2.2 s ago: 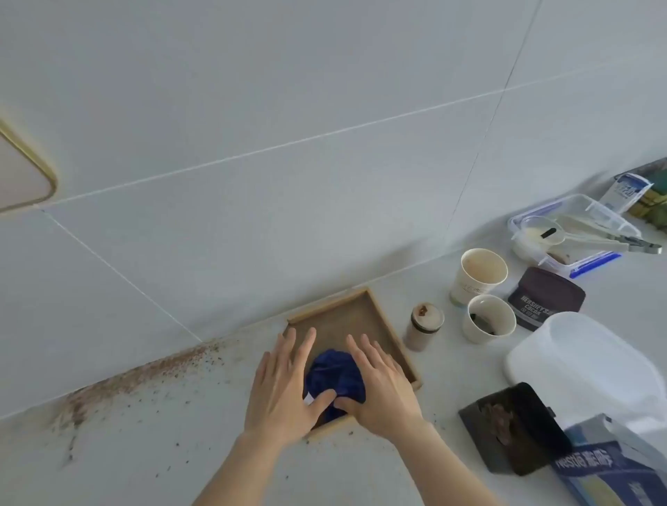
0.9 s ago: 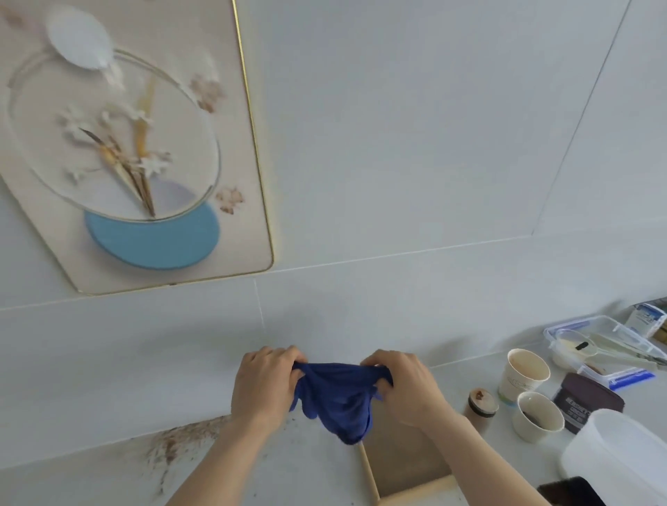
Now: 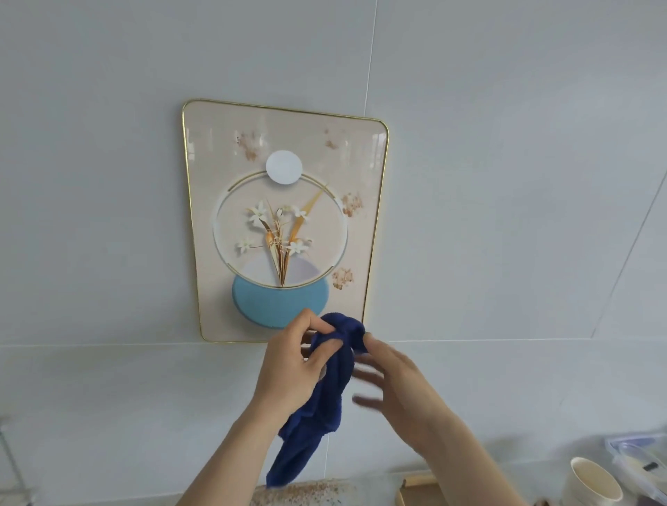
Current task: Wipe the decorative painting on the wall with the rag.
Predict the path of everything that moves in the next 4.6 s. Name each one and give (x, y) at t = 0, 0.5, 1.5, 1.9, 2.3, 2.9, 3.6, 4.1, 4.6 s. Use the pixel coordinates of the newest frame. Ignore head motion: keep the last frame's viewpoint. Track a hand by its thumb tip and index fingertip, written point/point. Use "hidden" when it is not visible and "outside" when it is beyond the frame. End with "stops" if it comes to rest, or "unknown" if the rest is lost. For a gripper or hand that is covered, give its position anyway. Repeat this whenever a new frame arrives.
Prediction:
dark blue rag: (325, 388) (341, 336) (341, 269) (355, 230) (352, 332) (380, 272) (344, 197) (354, 198) (352, 264)
left hand: (334, 336)/(331, 334) (336, 343)/(342, 307) (310, 251)/(313, 218) stops
right hand: (363, 334)/(344, 345) (350, 332)/(356, 314) (348, 283)/(344, 275) (373, 257)/(363, 224) (369, 344)/(351, 348) (379, 273)/(406, 253) (333, 214)/(347, 190) (358, 204)/(354, 193) (365, 270)/(353, 268)

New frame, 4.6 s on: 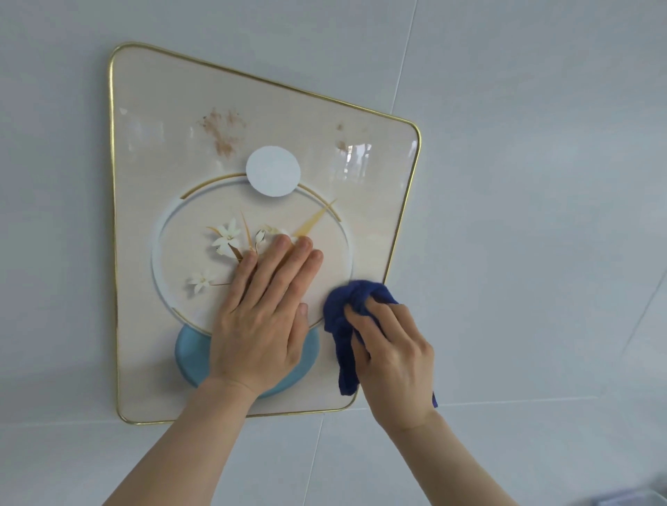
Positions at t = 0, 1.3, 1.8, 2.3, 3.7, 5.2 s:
dark blue rag: (356, 315) (354, 148) (357, 195) (367, 278) (207, 131) (347, 494)
left hand: (294, 295)/(307, 245) (299, 262)/(300, 203) (298, 263)/(301, 203) (281, 259)/(273, 193) (239, 236)/(151, 137) (286, 355)/(291, 298)
right hand: (373, 323)/(355, 318) (339, 146)/(341, 122) (361, 198)/(347, 175) (381, 246)/(352, 235) (221, 130)/(198, 114) (319, 411)/(306, 400)

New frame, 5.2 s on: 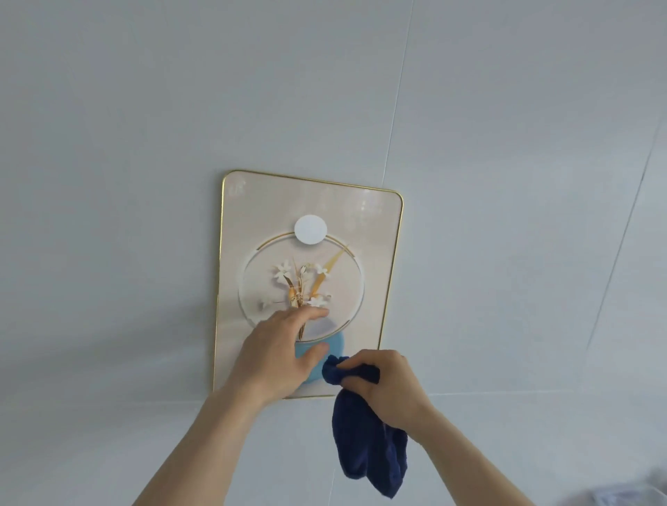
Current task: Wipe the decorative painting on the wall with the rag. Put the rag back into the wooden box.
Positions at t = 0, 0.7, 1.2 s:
dark blue rag: (367, 428) outside outside
left hand: (326, 341)/(326, 307) (426, 457)/(427, 453) outside
right hand: (347, 379)/(338, 372) outside/(450, 490) outside

